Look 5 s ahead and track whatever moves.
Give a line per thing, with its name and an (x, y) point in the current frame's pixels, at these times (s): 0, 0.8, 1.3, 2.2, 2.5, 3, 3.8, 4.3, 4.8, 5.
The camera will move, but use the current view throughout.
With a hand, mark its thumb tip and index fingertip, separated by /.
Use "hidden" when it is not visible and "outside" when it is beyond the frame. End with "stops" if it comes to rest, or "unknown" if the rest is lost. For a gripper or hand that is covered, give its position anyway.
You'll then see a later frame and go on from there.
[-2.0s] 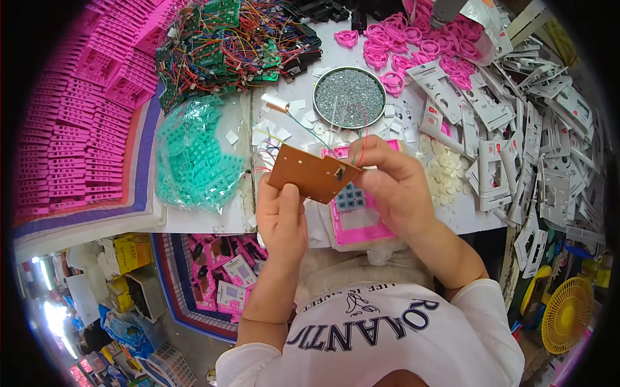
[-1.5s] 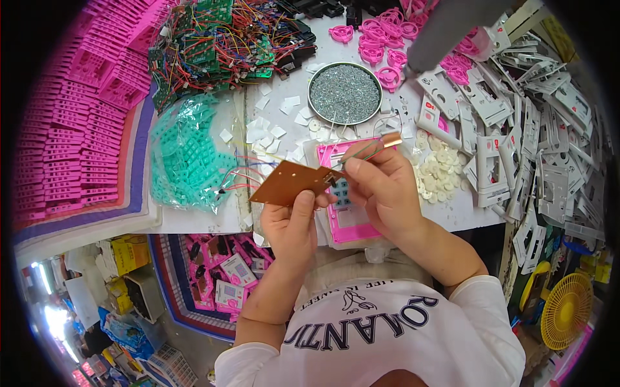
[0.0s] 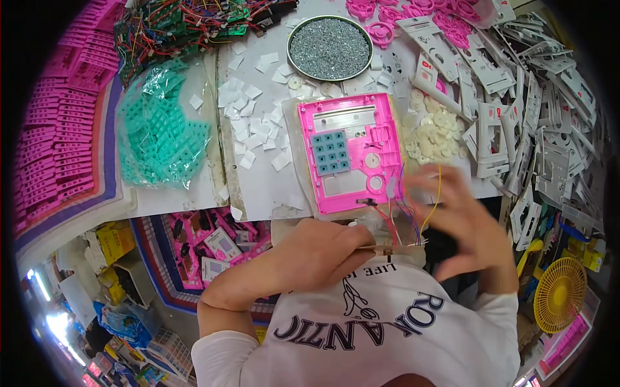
brown circuit board with wires: (383, 248) (338, 157) (334, 150) stops
gray electric screwdriver: outside outside outside outside outside (558, 113) (523, 79) (488, 91) (451, 84) (438, 101)
left hand: (363, 259)/(366, 241) (337, 269)/(338, 222) (339, 218)/(332, 174) (329, 62)/(324, 57) (338, 47)/(327, 51) (373, 153)/(372, 147) (327, 62)/(322, 52) (325, 35)/(318, 36) (323, 35)/(314, 38) (329, 101)/(330, 91)
right hand: (428, 267)/(415, 197) (335, 146)/(325, 123) (344, 138)/(337, 104) (355, 195)/(349, 156) (527, 43)/outside (503, 144)/(489, 77) (472, 105)/(459, 54) (398, 117)/(391, 79) (355, 115)/(360, 88) (340, 125)/(354, 107)

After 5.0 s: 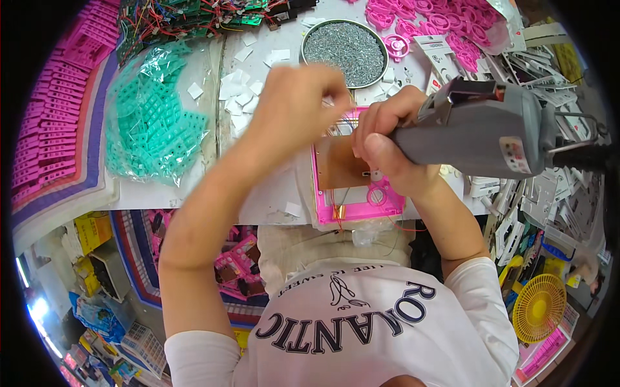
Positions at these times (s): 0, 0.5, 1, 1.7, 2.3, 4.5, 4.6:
gray electric screwdriver: (470, 133) (506, 173) (507, 164) (468, 220) (493, 198) hidden hidden
left hand: (342, 107)/(343, 97) (344, 182)/(344, 178) (352, 117)/(341, 115) (347, 90)/(336, 89) (332, 190)/(328, 186) (334, 211)/(330, 206) (335, 212)/(332, 206)
right hand: (362, 136)/(378, 120) (422, 190)/(415, 134) (425, 179)/(417, 132) (348, 209)/(359, 196) (380, 242)/(378, 170) (345, 202)/(339, 190) (345, 203)/(339, 189)

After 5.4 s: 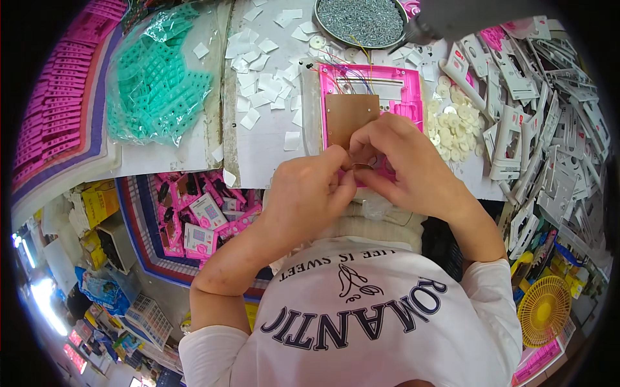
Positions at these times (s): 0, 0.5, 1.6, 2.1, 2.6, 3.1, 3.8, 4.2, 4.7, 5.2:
left hand: (348, 176)/(345, 170) (348, 175)/(345, 169) (352, 178)/(345, 169) (346, 181)/(345, 170) (358, 176)/(359, 171) (357, 156)/(357, 162) (336, 159)/(346, 151) (337, 155)/(344, 145) (305, 161)/(304, 149) (281, 162)/(280, 159)
right hand: (369, 170)/(360, 148) (365, 170)/(358, 151) (364, 175)/(361, 154) (369, 170)/(367, 149) (375, 178)/(378, 163) (365, 184)/(367, 176) (359, 178)/(356, 169) (363, 181)/(358, 172) (365, 181)/(349, 160) (375, 195)/(353, 155)

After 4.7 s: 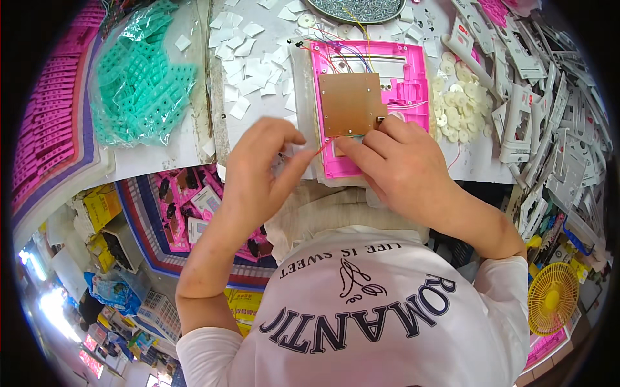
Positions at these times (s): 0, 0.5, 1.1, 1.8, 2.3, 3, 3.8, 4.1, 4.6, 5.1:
left hand: (302, 149)/(300, 136) (275, 152)/(274, 149) (294, 127)/(287, 101) (390, 169)/(386, 137) (332, 155)/(340, 139) (330, 175)/(347, 139) (380, 199)/(394, 172) (385, 204)/(403, 178) (319, 41)/(313, 30) (349, 52)/(353, 46)
right hand: (368, 167)/(349, 145) (379, 182)/(354, 140) (368, 184)/(346, 144) (403, 178)/(398, 149) (404, 176)/(404, 159) (415, 184)/(409, 169) (424, 165)/(419, 143) (364, 56)/(375, 50) (368, 111)/(357, 99) (374, 57)/(378, 43)

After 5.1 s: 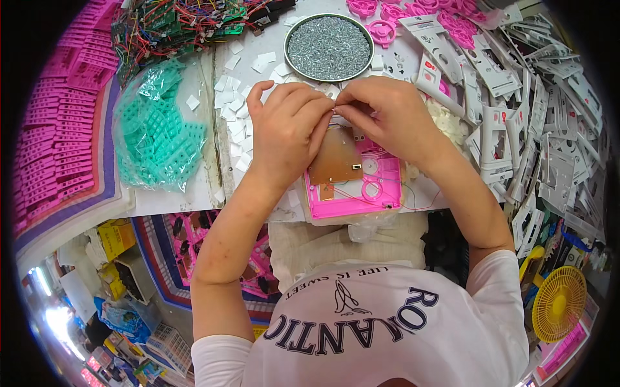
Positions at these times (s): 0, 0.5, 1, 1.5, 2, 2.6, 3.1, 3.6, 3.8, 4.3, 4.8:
left hand: (326, 110)/(328, 106) (314, 121)/(311, 115) (316, 133)/(318, 128) (335, 115)/(335, 112) (329, 115)/(329, 112) (343, 119)/(340, 115) (353, 147)/(355, 136) (346, 121)/(340, 116) (346, 121)/(342, 116) (345, 123)/(340, 118) (295, 76)/(290, 73)
right hand: (345, 113)/(348, 100) (334, 99)/(316, 77) (313, 106)/(291, 88) (368, 123)/(362, 113) (367, 112)/(366, 107) (369, 165)/(370, 159) (376, 162)/(375, 153) (372, 141)/(373, 134) (369, 139)/(370, 131) (374, 159)/(367, 139) (371, 157)/(362, 135)

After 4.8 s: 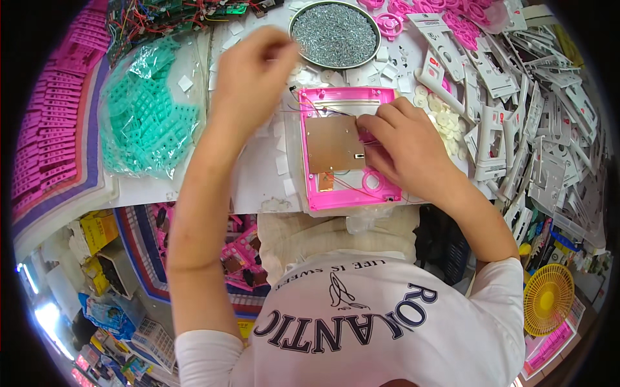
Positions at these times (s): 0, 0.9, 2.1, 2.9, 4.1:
left hand: (302, 59)/(294, 56) (337, 120)/(332, 112) (326, 140)/(330, 133) (324, 124)/(323, 116) (324, 131)/(325, 124)
right hand: (373, 148)/(364, 125) (358, 133)/(351, 101) outside outside (363, 157)/(363, 126)

